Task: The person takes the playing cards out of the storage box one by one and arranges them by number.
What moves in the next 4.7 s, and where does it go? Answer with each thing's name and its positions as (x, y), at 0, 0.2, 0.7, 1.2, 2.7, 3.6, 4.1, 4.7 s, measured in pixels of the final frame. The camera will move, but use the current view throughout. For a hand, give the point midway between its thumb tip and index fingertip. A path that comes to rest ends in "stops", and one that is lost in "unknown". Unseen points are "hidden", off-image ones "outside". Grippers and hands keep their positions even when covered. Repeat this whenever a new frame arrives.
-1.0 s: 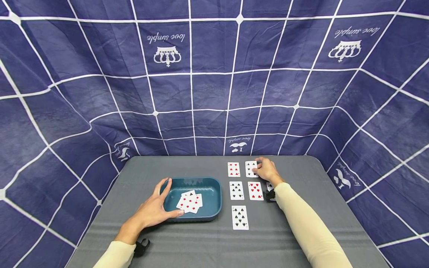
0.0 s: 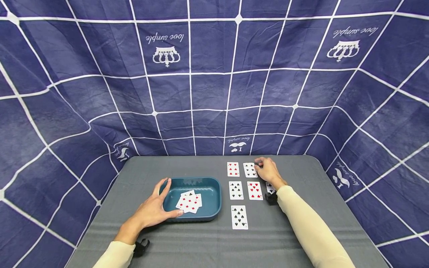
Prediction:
right hand: (254, 165) (253, 165) (242, 168) (226, 172) (183, 209) (184, 214) stops

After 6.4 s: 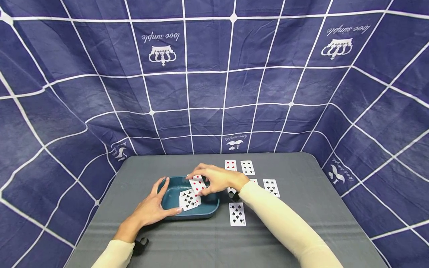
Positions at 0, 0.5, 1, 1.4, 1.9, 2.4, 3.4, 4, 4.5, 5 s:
six of diamonds playing card: (198, 185) (212, 173) (235, 166) (250, 164) (258, 164) (263, 164) (265, 167) stops
right hand: (189, 189) (205, 177) (230, 171) (245, 168) (253, 167) (259, 167) (261, 171) (261, 169) (253, 166) (239, 170)

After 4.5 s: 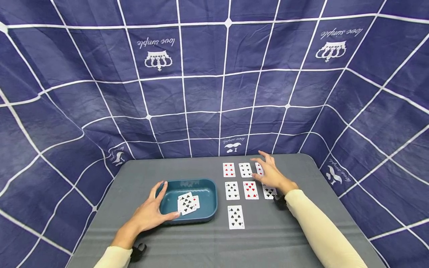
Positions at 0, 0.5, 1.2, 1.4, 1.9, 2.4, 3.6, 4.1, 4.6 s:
right hand: (251, 168) (236, 172) (217, 180) (210, 185) (198, 191) (189, 195) (178, 211) stops

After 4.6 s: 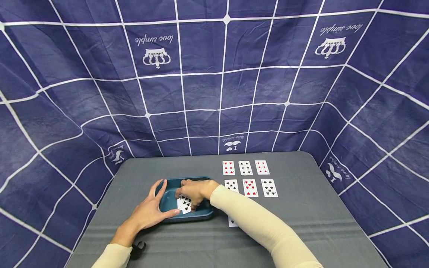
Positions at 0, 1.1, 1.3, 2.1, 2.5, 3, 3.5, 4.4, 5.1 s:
eight of clubs playing card: (186, 203) (185, 199) (187, 197) (204, 188) (216, 188) (232, 190) (247, 198) (258, 212) (258, 213)
right hand: (180, 209) (179, 202) (181, 201) (200, 192) (212, 191) (228, 195) (242, 204) (253, 219) (254, 220)

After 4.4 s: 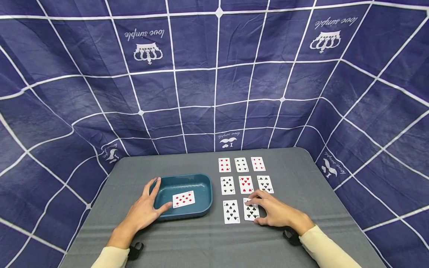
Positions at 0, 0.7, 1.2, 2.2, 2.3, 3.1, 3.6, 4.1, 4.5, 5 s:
right hand: (249, 216) (249, 217) (248, 216) (210, 197) (206, 195) (179, 196) (178, 205) (179, 204) (180, 205) (181, 207)

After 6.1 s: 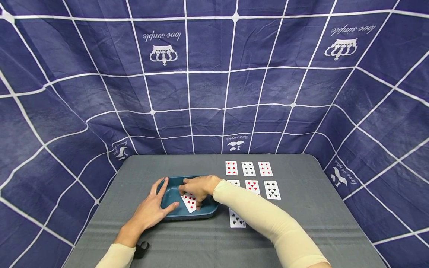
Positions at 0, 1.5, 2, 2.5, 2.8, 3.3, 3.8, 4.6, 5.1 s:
eight of diamonds playing card: (190, 202) (198, 197) (204, 195) (214, 193) (221, 193) (232, 195) (245, 198) (260, 203) (269, 208)
right hand: (186, 207) (191, 200) (197, 198) (210, 198) (217, 198) (228, 200) (241, 202) (257, 208) (266, 213)

